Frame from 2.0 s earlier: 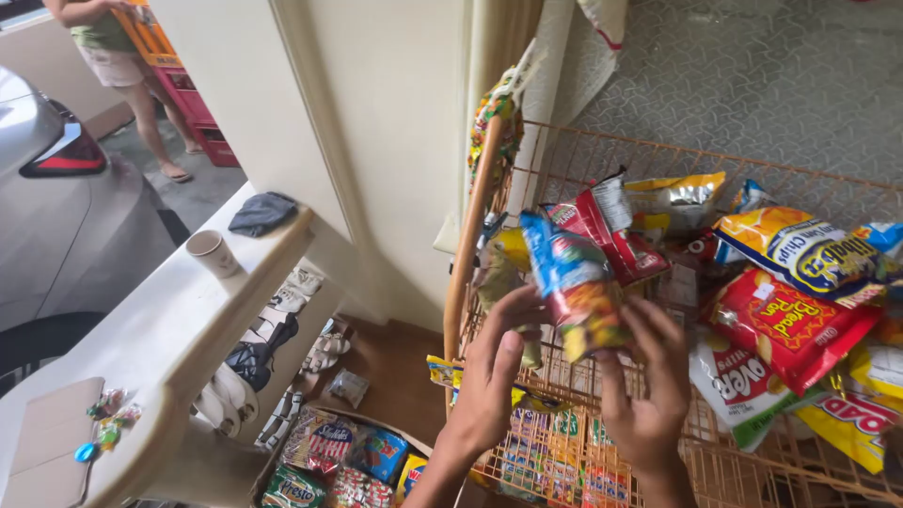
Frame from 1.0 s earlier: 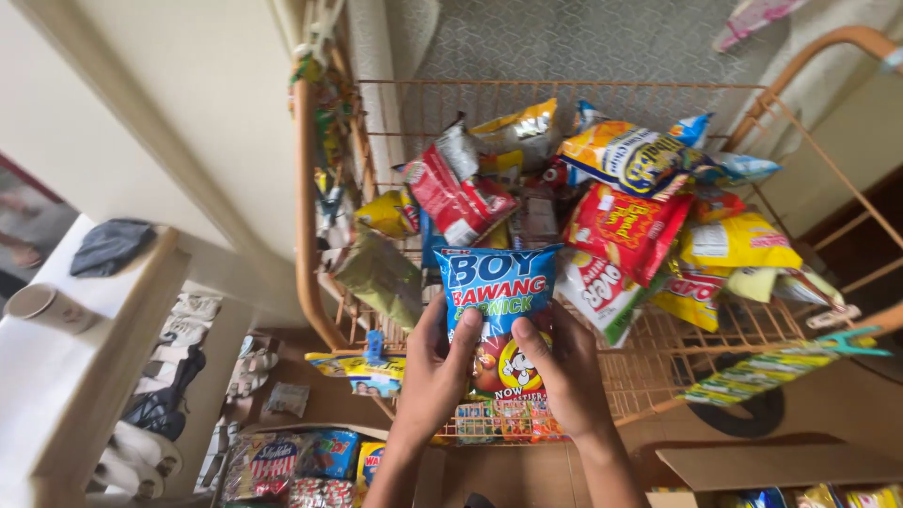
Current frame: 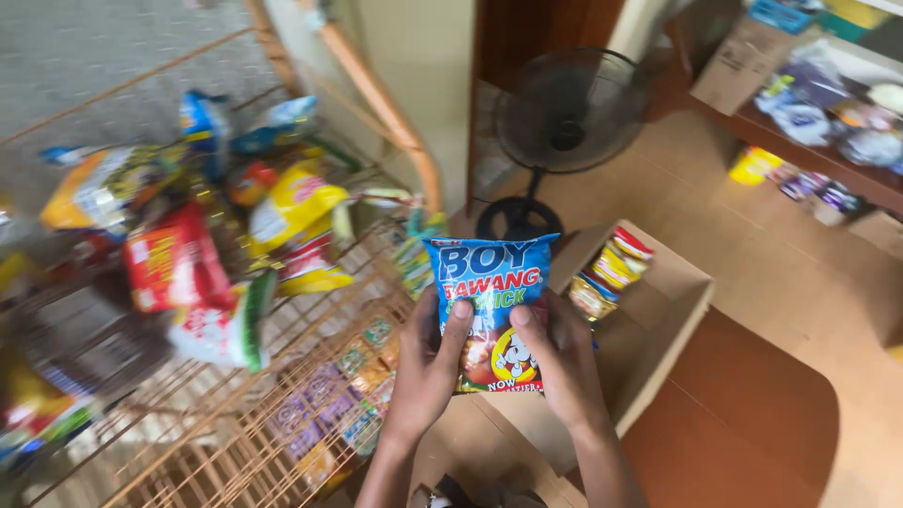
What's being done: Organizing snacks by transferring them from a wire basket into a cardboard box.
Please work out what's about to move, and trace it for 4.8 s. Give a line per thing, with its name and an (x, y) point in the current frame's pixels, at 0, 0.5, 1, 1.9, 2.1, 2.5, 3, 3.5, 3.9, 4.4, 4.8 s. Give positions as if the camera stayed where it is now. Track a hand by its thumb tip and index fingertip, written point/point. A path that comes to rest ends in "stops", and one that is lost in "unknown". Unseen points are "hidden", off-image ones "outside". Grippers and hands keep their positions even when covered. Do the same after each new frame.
blue Boy Bawang cornick bag: (492, 313) (685, 331) (711, 325) (588, 344) (568, 351) (556, 346) stops
left hand: (465, 302)/(476, 285) (664, 304)/(672, 307) (688, 295)/(693, 307) (567, 340)/(565, 336) (555, 355)/(549, 352) (554, 347)/(538, 336) (552, 353)/(530, 340) (543, 384)/(546, 378) (488, 394)/(488, 384) (242, 485)/(244, 461) outside
right hand: (517, 312)/(504, 294) (732, 331)/(689, 325) (756, 327)/(714, 321) (596, 359)/(595, 356) (574, 369)/(577, 366) (552, 363)/(559, 355) (555, 370)/(565, 361) (575, 385)/(569, 379) (549, 368)/(542, 369) (371, 383)/(361, 370) outside

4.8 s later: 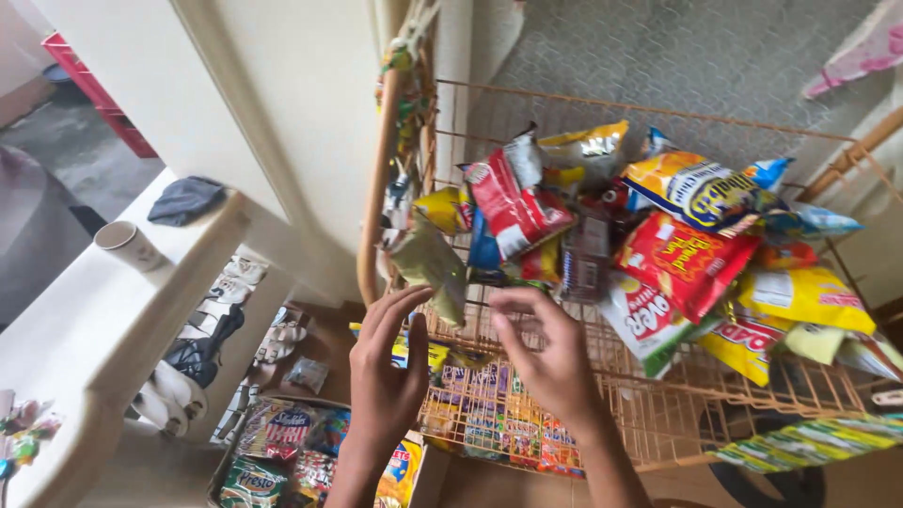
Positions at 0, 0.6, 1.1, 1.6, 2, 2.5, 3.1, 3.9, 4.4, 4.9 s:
pale green Oishi Cracklings bag: (430, 264) (482, 252) (533, 308) (561, 407) (579, 346) (568, 358) (618, 367) outside outside outside
left hand: (423, 319)/(430, 294) (397, 302)/(401, 271) (503, 316)/(508, 298) (505, 356)/(513, 319) (527, 356)/(525, 342) (537, 340)/(541, 329) (595, 343)/(590, 323) outside outside outside
right hand: (499, 317)/(496, 302) (497, 281)/(502, 247) (598, 338)/(593, 291) (596, 430)/(599, 344) (663, 396)/(657, 328) (623, 376)/(600, 348) (671, 386)/(647, 365) outside outside outside

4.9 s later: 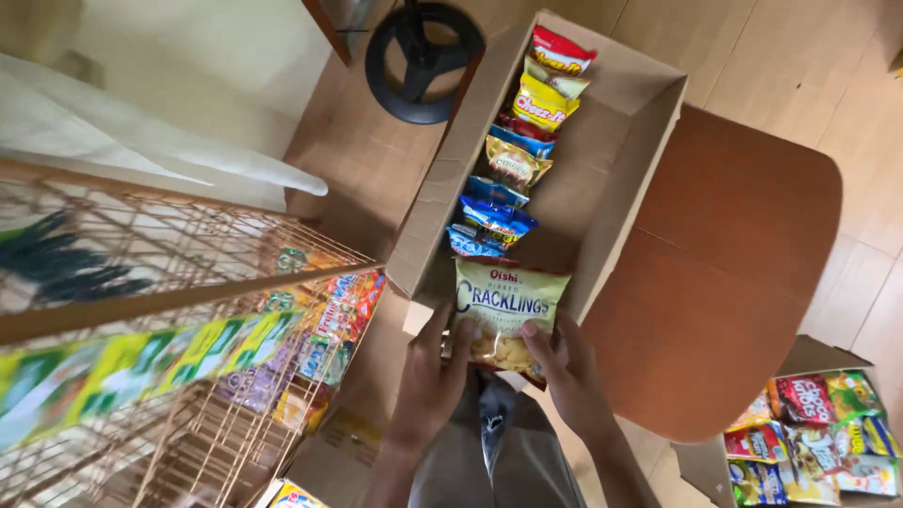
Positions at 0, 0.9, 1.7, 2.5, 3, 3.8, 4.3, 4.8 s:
pale green Oishi Cracklings bag: (508, 313) (480, 265) (474, 266) stops
left hand: (470, 323)/(462, 306) (455, 271)/(450, 263) (462, 287)/(447, 259) (410, 399)/(407, 372) outside outside outside outside
right hand: (535, 322)/(526, 306) (486, 280)/(489, 273) (488, 294)/(496, 283) (489, 335)/(487, 316) (286, 475)/(275, 452) outside outside outside

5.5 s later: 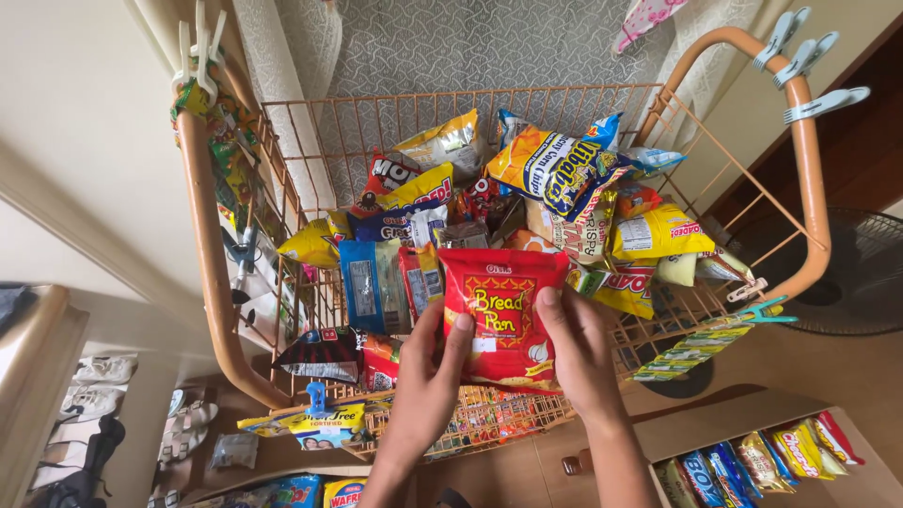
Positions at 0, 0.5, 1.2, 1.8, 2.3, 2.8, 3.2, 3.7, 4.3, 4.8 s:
red Oishi Bread Pan bag: (501, 317) (500, 328) (711, 380) outside outside (708, 496) (677, 488) outside (657, 503) (647, 489)
left hand: (466, 317)/(472, 304) (474, 318)/(477, 309) (699, 361)/(688, 349) outside (861, 503)/(858, 483) (713, 487)/(700, 461) (679, 476)/(683, 470) (664, 489)/(674, 484) (660, 493)/(661, 484) outside
right hand: (549, 291)/(531, 306) (560, 312)/(534, 310) (781, 386)/(754, 387) outside outside outside/(720, 507) outside/(687, 498) outside (658, 502)/(650, 497) outside

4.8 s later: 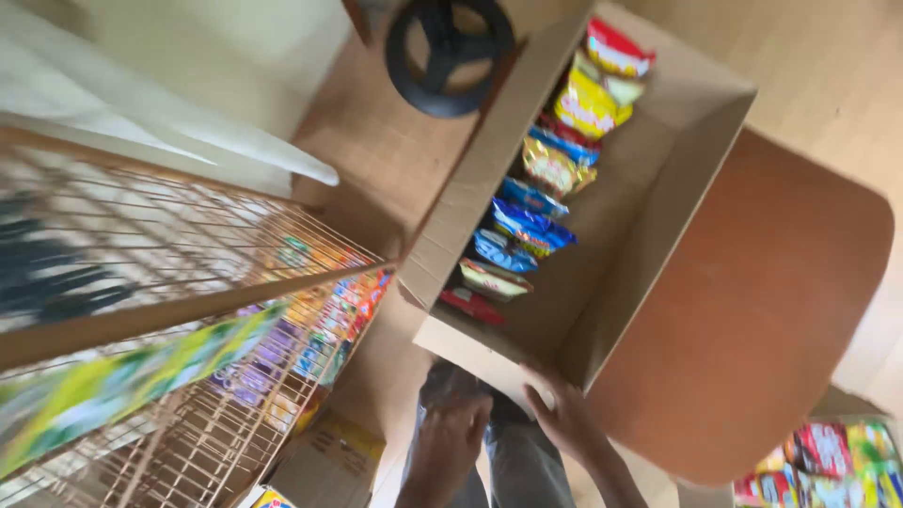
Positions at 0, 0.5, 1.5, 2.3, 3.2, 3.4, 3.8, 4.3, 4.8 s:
left hand: (483, 413)/(485, 407) (409, 483)/(408, 474) unknown
right hand: (527, 387)/(525, 368) (511, 392)/(507, 383) unknown

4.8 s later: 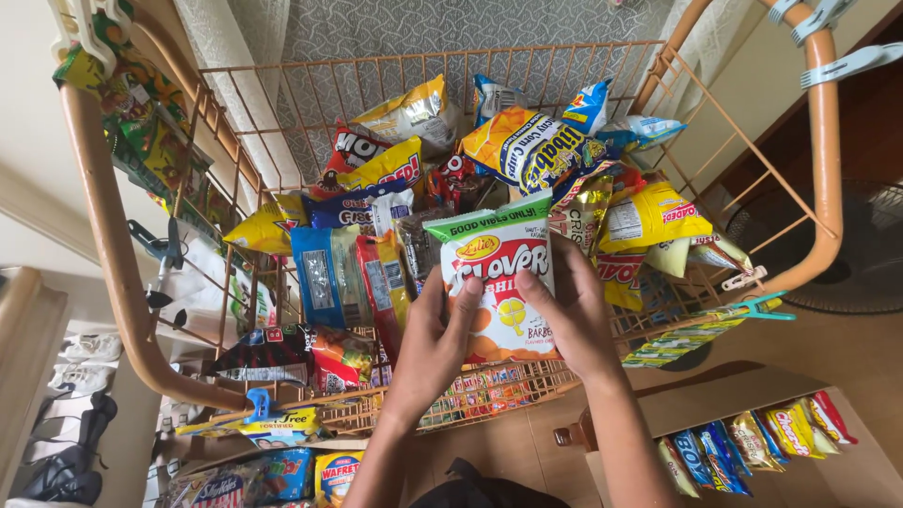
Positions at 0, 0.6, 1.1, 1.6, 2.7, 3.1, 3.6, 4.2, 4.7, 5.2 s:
white and green Clover Chips bag: (498, 285) (500, 286) (632, 325) (850, 416) outside outside outside outside (739, 507) hidden
left hand: (477, 283)/(484, 278) (479, 285)/(483, 276) (612, 318)/(604, 308) (854, 408)/(831, 385) outside outside outside outside/(696, 507) outside/(699, 503) (627, 467)/(649, 441)
right hand: (521, 276)/(530, 238) (536, 277)/(533, 248) (673, 325)/(676, 282) (890, 436)/(895, 404) outside outside outside outside outside (658, 458)/(656, 438)

